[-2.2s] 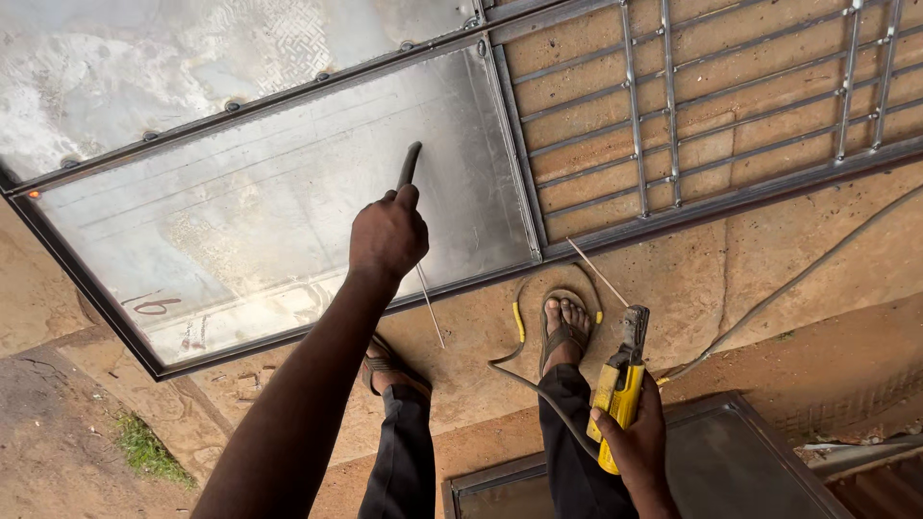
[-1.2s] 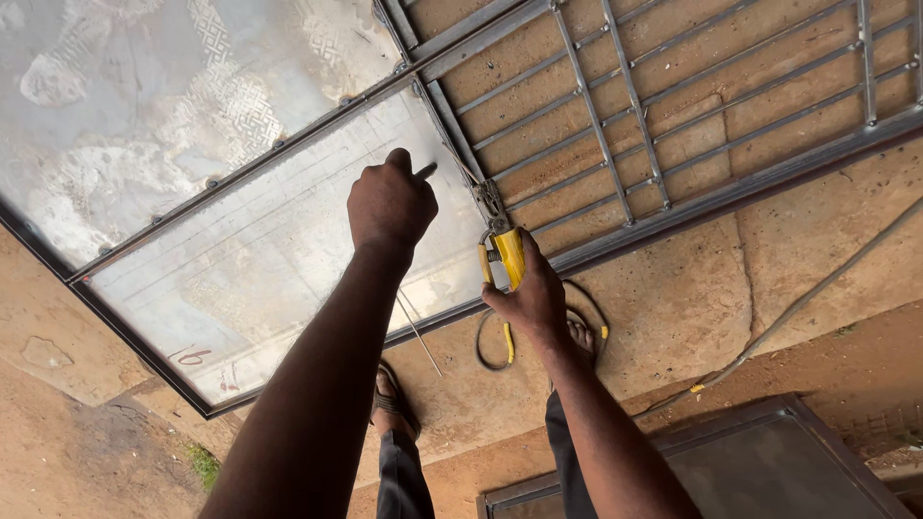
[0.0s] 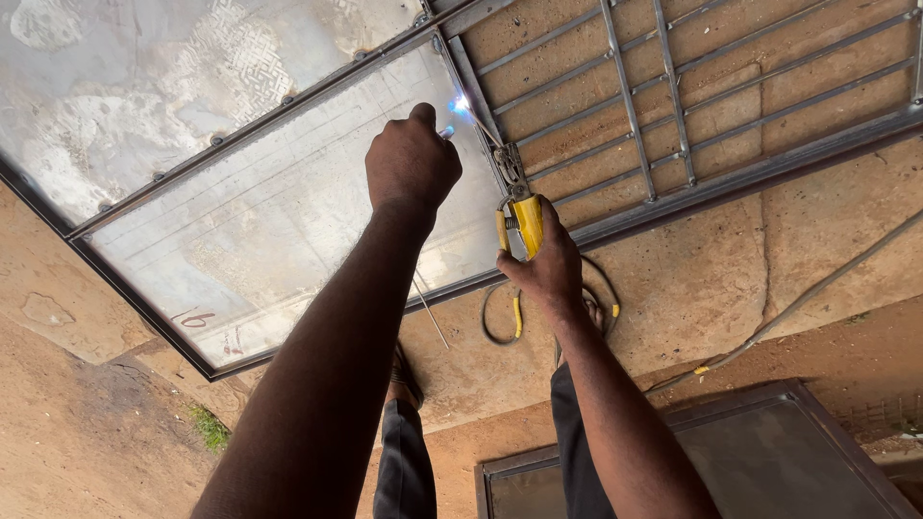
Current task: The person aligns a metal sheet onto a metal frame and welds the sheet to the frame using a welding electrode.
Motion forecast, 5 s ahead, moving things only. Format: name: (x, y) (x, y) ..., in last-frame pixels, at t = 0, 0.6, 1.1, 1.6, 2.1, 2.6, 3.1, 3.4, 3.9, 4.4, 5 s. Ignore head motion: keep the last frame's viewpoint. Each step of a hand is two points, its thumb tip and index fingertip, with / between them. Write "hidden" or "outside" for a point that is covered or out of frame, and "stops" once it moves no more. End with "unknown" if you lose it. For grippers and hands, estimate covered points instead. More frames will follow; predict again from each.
yellow electrode holder with electrode: (522, 209) (522, 208) (523, 206) (524, 208) (536, 215) (552, 255) (545, 250) stops
short dark metal bar: (443, 136) (446, 134) (443, 134) (445, 134) (447, 139) (484, 170) (493, 170) stops
left hand: (444, 140)/(428, 141) (448, 136)/(424, 137) (443, 140)/(429, 141) (440, 144)/(429, 139) (443, 143)/(431, 145) (479, 200)/(477, 169) (489, 198)/(481, 179) (492, 198)/(483, 180) (491, 198)/(481, 182) stops
right hand: (501, 254)/(535, 196) (502, 253)/(536, 194) (502, 251)/(537, 192) (502, 251)/(534, 194) (508, 259)/(542, 204) (525, 293)/(562, 241) stops

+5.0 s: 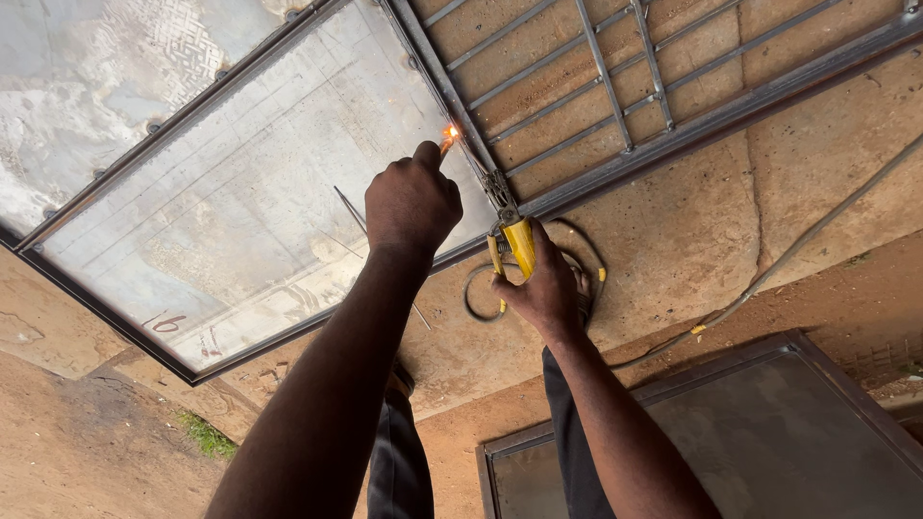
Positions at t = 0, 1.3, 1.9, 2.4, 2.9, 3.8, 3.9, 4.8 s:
yellow electrode holder with electrode: (513, 228) (538, 299) (520, 282) stops
short dark metal bar: (444, 148) (431, 228) (449, 225) (449, 228) (446, 230) stops
left hand: (441, 179)/(429, 168) (427, 259)/(417, 260) (449, 260)/(438, 248) (445, 259)/(437, 252) (440, 257)/(431, 256) (440, 255)/(430, 251) (438, 254)/(430, 252) (443, 263)/(438, 227)
right hand: (494, 279)/(532, 215) (516, 339)/(545, 282) (499, 321)/(526, 274) stops

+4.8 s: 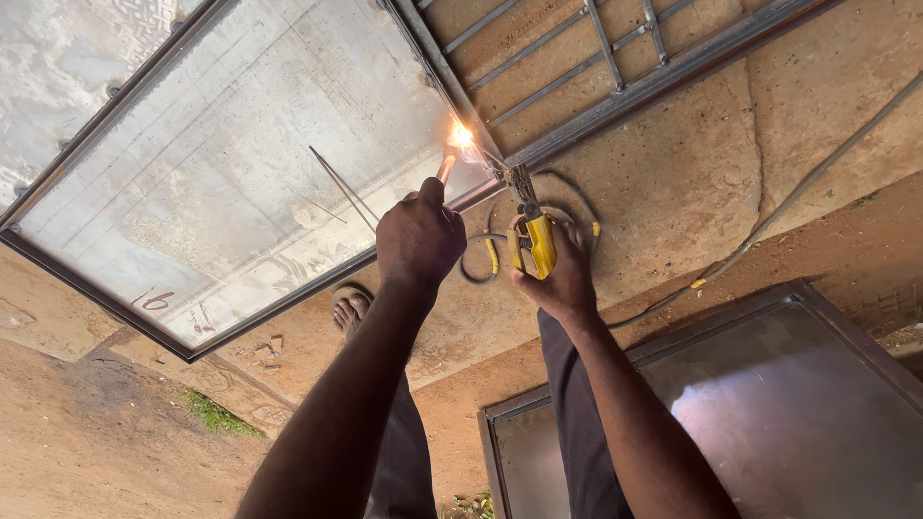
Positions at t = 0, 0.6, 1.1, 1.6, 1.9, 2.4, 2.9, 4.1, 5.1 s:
yellow electrode holder with electrode: (534, 225) (532, 253) (533, 251) (532, 252) (533, 250) (533, 249) (534, 247) (604, 236) (488, 298)
short dark metal bar: (444, 170) (456, 199) (457, 197) (462, 194) (464, 194) (464, 193) (463, 191) (470, 184) (492, 207)
left hand: (447, 212)/(440, 174) (457, 237)/(453, 177) (453, 233)/(442, 225) (456, 229)/(447, 221) (460, 230)/(448, 223) (462, 231)/(449, 221) (461, 229)/(451, 221) (468, 216)/(453, 209) (478, 208)/(471, 202)
right hand: (516, 272)/(534, 223) (517, 298)/(539, 244) (519, 299)/(539, 248) (518, 300)/(547, 241) (519, 297)/(548, 241) (517, 297)/(542, 241) (519, 295)/(540, 242) (574, 281)/(611, 224) (463, 331)/(501, 298)

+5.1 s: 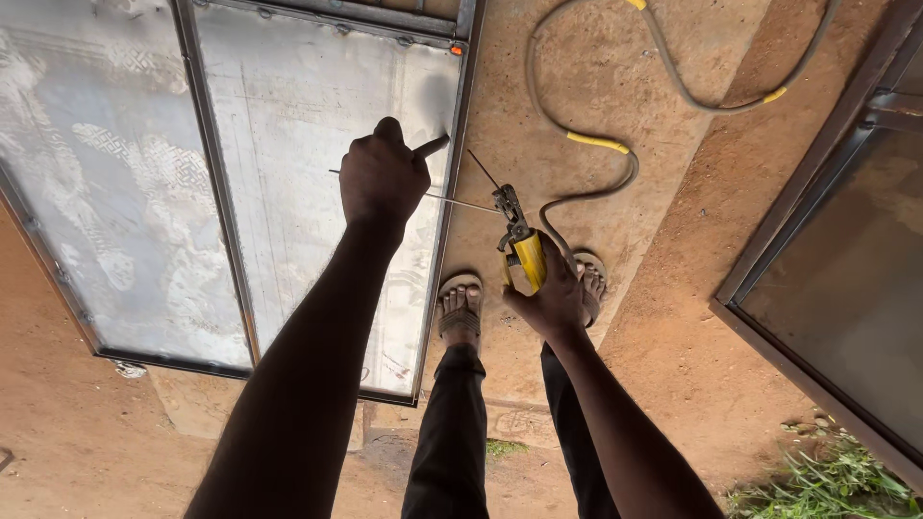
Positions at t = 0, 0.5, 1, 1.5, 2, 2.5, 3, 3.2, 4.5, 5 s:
yellow electrode holder with electrode: (521, 242) (520, 228) (524, 247) (532, 241) (530, 228) (477, 222) stops
short dark metal bar: (427, 148) (439, 112) (418, 97) (422, 84) (428, 137) (436, 154) stops
left hand: (412, 159)/(396, 158) (430, 126)/(412, 124) (411, 99)/(397, 93) (415, 102)/(399, 85) (418, 162)/(408, 158) (428, 176)/(418, 172) (429, 174)/(419, 163) (434, 175)/(421, 165) (439, 176)/(423, 160) (442, 177)/(426, 160)
right hand: (509, 289)/(538, 236) (500, 273)/(534, 227) (501, 279)/(535, 234) (506, 284)/(540, 238) (504, 272)/(542, 223) (468, 264)/(503, 213) stops

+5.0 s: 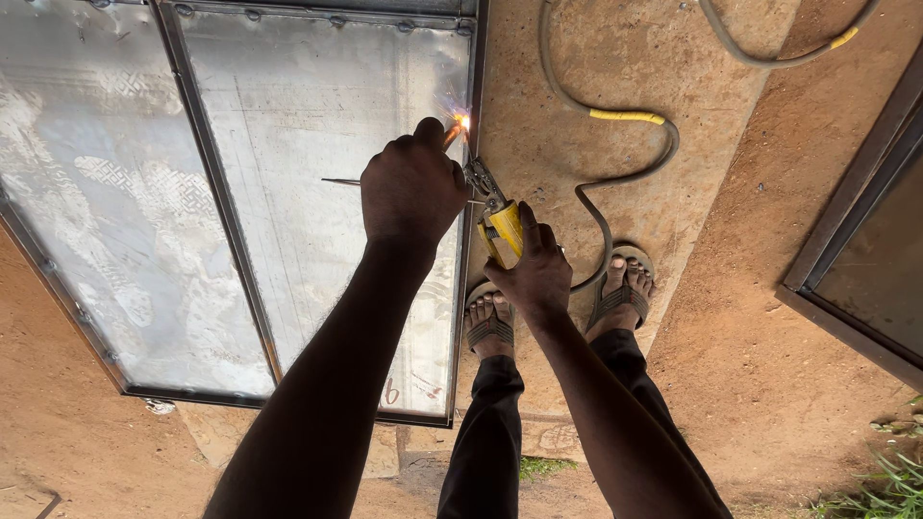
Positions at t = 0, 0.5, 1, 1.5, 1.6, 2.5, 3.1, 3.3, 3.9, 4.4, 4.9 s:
yellow electrode holder with electrode: (499, 218) (502, 216) (548, 235) (503, 256) (496, 271) (493, 266) stops
short dark metal bar: (450, 138) (450, 140) (394, 240) (419, 205) (424, 212) (432, 196) stops
thin spare welding electrode: (352, 182) (352, 182) (389, 239) (298, 375) stops
left hand: (456, 167)/(436, 150) (449, 161)/(435, 153) (388, 263)/(378, 259) (409, 231)/(398, 229) (408, 235)/(397, 232) (426, 217)/(414, 211) (429, 214)/(420, 205) (432, 215)/(420, 206) stops
right hand: (491, 263)/(526, 203) (494, 264)/(528, 203) (529, 279)/(563, 227) (493, 301)/(524, 248) (487, 311)/(519, 258) (488, 308)/(517, 256) stops

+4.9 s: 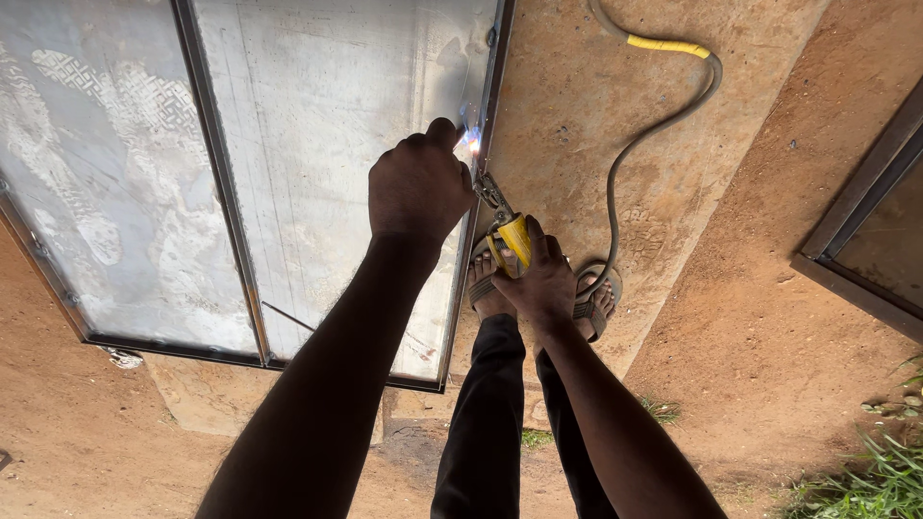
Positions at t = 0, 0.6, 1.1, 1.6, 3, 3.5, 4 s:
yellow electrode holder with electrode: (508, 228) (528, 241) (490, 289) (494, 279) stops
short dark metal bar: (459, 136) (436, 181) (419, 250) (429, 233) stops
left hand: (458, 165)/(443, 149) (417, 218)/(408, 213) (409, 278)/(402, 276) (421, 259)/(414, 254) (427, 255)/(417, 247) stops
right hand: (499, 272)/(532, 215) (510, 280)/(546, 229) (485, 325)/(510, 272) (490, 320)/(517, 271) (489, 314)/(515, 264) stops

